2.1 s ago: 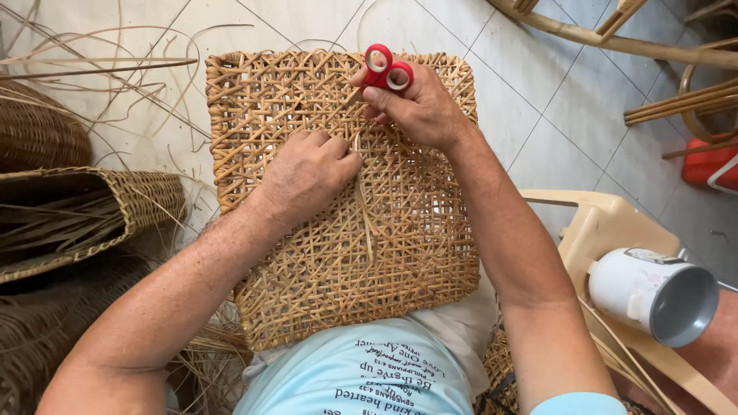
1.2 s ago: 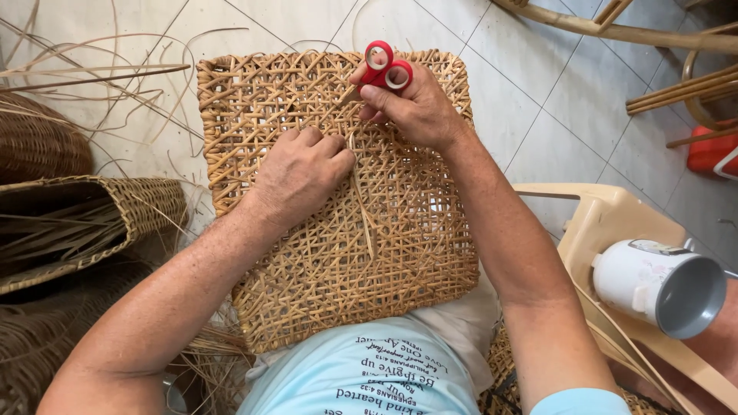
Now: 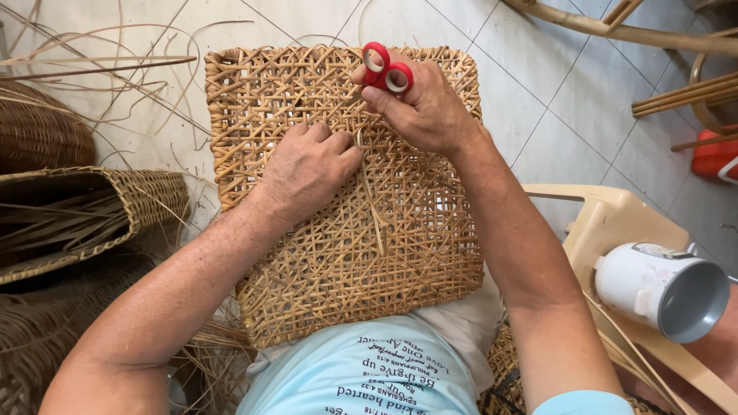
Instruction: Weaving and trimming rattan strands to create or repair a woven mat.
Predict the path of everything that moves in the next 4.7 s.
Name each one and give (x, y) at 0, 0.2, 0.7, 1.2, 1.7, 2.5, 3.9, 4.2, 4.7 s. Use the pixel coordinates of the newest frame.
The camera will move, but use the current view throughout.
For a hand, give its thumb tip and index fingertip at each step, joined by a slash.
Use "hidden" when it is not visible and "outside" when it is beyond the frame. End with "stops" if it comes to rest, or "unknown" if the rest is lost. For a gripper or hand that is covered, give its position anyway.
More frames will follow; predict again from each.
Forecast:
red-handled scissors: (377, 76) (374, 77) (366, 91) (365, 127) (363, 127) (353, 97) (359, 112) (351, 117) (346, 105)
right hand: (364, 94)/(356, 85) (362, 95)/(357, 88) (353, 98)/(354, 97) (368, 123)/(349, 105) (363, 124)/(344, 103) (342, 101)/(355, 105) (353, 105)/(345, 95) (350, 109)/(348, 104) (359, 101)/(359, 103)

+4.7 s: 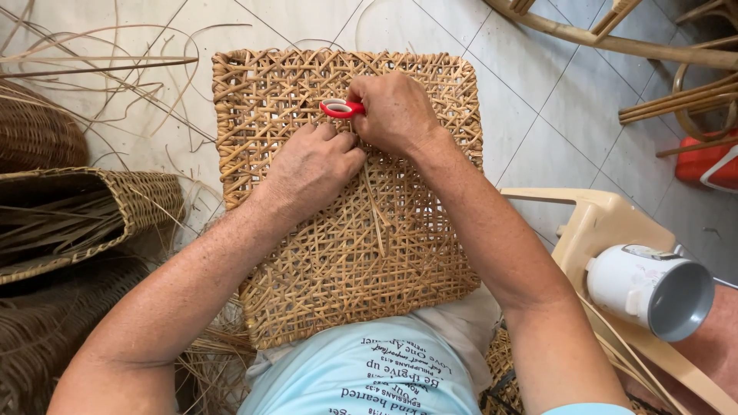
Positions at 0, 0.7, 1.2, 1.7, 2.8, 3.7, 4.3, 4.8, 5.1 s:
red-handled scissors: (347, 110) (334, 110) (337, 111) (347, 103) (359, 112) (403, 58) (408, 104) (389, 132) (416, 126)
left hand: (350, 160)/(344, 160) (350, 158)/(345, 161) (352, 159)/(346, 159) (349, 155)/(336, 154) (352, 151)/(358, 139) (350, 163)/(346, 151) (356, 162)/(349, 162) (355, 160)/(357, 153) (349, 160)/(349, 156)
right hand: (360, 106)/(360, 108) (345, 99)/(362, 96) (337, 108)/(358, 99) (349, 87)/(364, 88) (353, 112)/(360, 114) (381, 70)/(364, 82) (379, 108)/(376, 102) (368, 128)/(359, 121) (384, 126)/(375, 118)

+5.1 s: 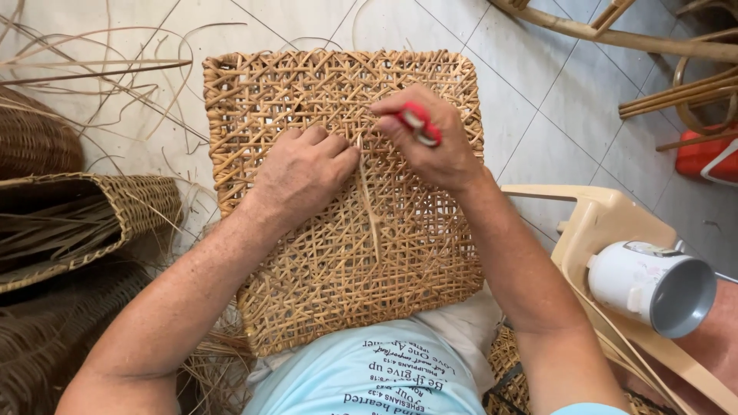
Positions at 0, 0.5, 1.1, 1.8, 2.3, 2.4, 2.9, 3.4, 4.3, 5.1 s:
red-handled scissors: (413, 121) (415, 199) (411, 217) stops
thin pale rattan strand: (369, 207) (375, 216) (413, 235) (389, 227) (395, 229) (399, 229) (402, 216) (446, 234) (445, 164) (416, 157)
left hand: (345, 156)/(345, 152) (356, 168)/(360, 164) (378, 173)/(390, 159) (343, 230)/(359, 220) (320, 229)/(343, 232) (321, 241)/(343, 248) (328, 207)/(352, 211) (358, 193)/(381, 162) (353, 177)/(360, 154) (356, 182)/(368, 162)
right hand: (380, 121)/(371, 113) (406, 203)/(402, 172) (380, 215)/(382, 199) (371, 267)/(366, 251) (370, 299)/(361, 291) (375, 303)/(364, 298) (395, 274)/(396, 272) (429, 161)/(424, 148) (384, 113)/(382, 110) (362, 105)/(359, 112)

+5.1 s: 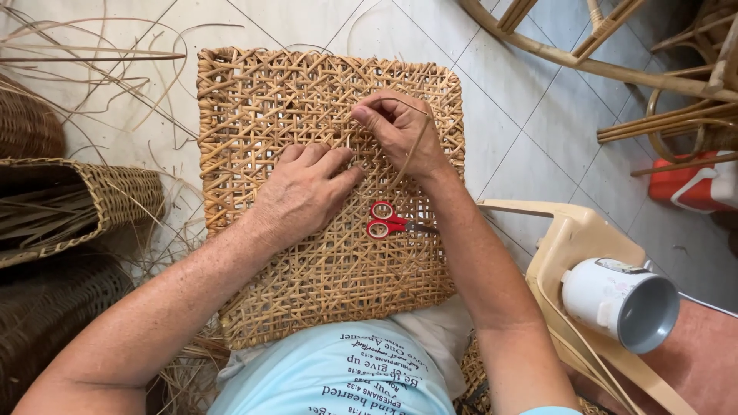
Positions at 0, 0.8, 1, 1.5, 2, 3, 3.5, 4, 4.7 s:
red-handled scissors: (398, 222) (398, 222) (398, 222) (398, 222) (398, 222) (398, 222) (425, 204) (432, 184) (377, 148)
thin pale rattan strand: (406, 165) (364, 218) (364, 216) (359, 213) (364, 216) (361, 219) stops
left hand: (346, 185)/(358, 167) (330, 173)/(335, 165) (326, 160)/(329, 140) (334, 107)/(334, 98) (341, 174)/(351, 151) (354, 185)/(351, 177) (348, 180)/(356, 178) (349, 182)/(358, 179) (350, 186)/(357, 182)
right hand: (356, 110)/(353, 116) (346, 151)/(341, 145) (349, 153)/(345, 148) (344, 152)/(349, 151) (353, 158)/(349, 158) (389, 230)/(386, 200) (415, 209)/(412, 196) (420, 187)/(434, 185) (377, 159)/(376, 151)

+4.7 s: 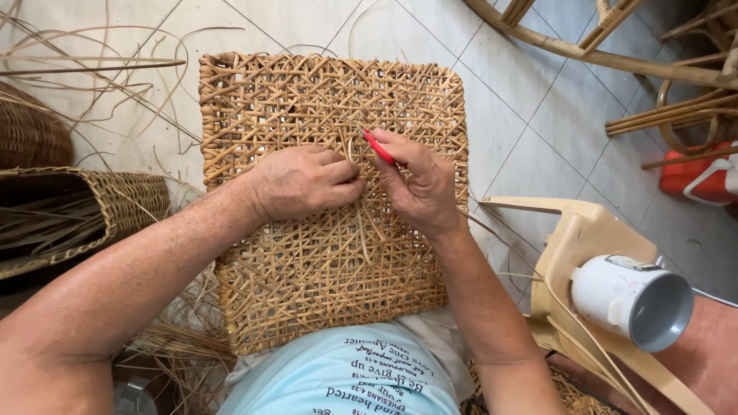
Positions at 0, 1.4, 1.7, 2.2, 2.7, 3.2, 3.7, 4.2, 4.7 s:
red-handled scissors: (376, 145) (345, 144) (345, 144) (341, 145) (334, 139) (331, 125) (336, 128) (340, 123) (346, 115)
left hand: (351, 186)/(358, 181) (345, 180)/(350, 184) (344, 179)/(348, 183) (344, 179)/(343, 187) (342, 180)/(343, 185) (348, 183)/(353, 180) (347, 179)/(361, 176) (347, 174)/(363, 171) (345, 171)/(362, 167)
right hand: (377, 157)/(376, 149) (356, 165)/(340, 159) (357, 168)/(341, 158) (356, 173)/(334, 155) (346, 156)/(327, 142) (346, 129)/(332, 124) (349, 132)/(336, 128) (355, 127)/(340, 124) (363, 119)/(347, 117)

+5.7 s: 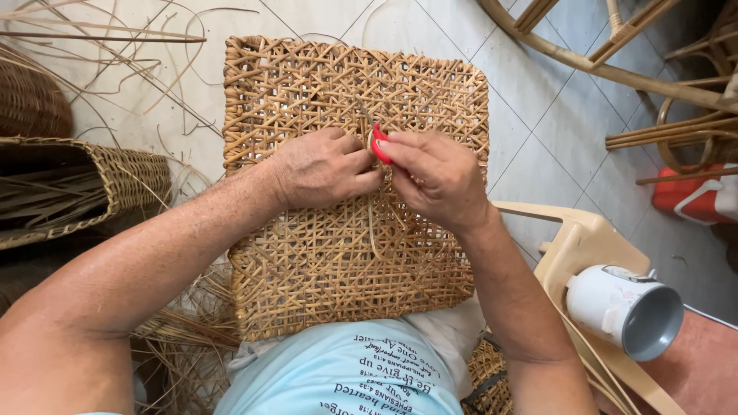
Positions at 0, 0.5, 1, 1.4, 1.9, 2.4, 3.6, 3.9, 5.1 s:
red-handled scissors: (376, 137) (412, 130) (422, 145) (417, 148) stops
thin pale rattan strand: (370, 216) (371, 213) (370, 215) (379, 217) (370, 223) (378, 211) (392, 238) (394, 241) (405, 230)
left hand: (366, 173)/(376, 170) (368, 175)/(375, 171) (368, 174)/(374, 171) (366, 173)/(370, 165) (345, 121)/(351, 103) (353, 100)/(362, 78) (328, 294)/(340, 272) (324, 276)/(339, 262) (320, 251)/(333, 249)
right hand: (393, 156)/(379, 148) (428, 147)/(420, 134) (434, 169)/(445, 156) (416, 182)/(414, 162) (361, 185)/(364, 171) (373, 167)/(367, 156) (364, 295)/(367, 285) (365, 297)/(370, 287) (381, 296)/(377, 291)

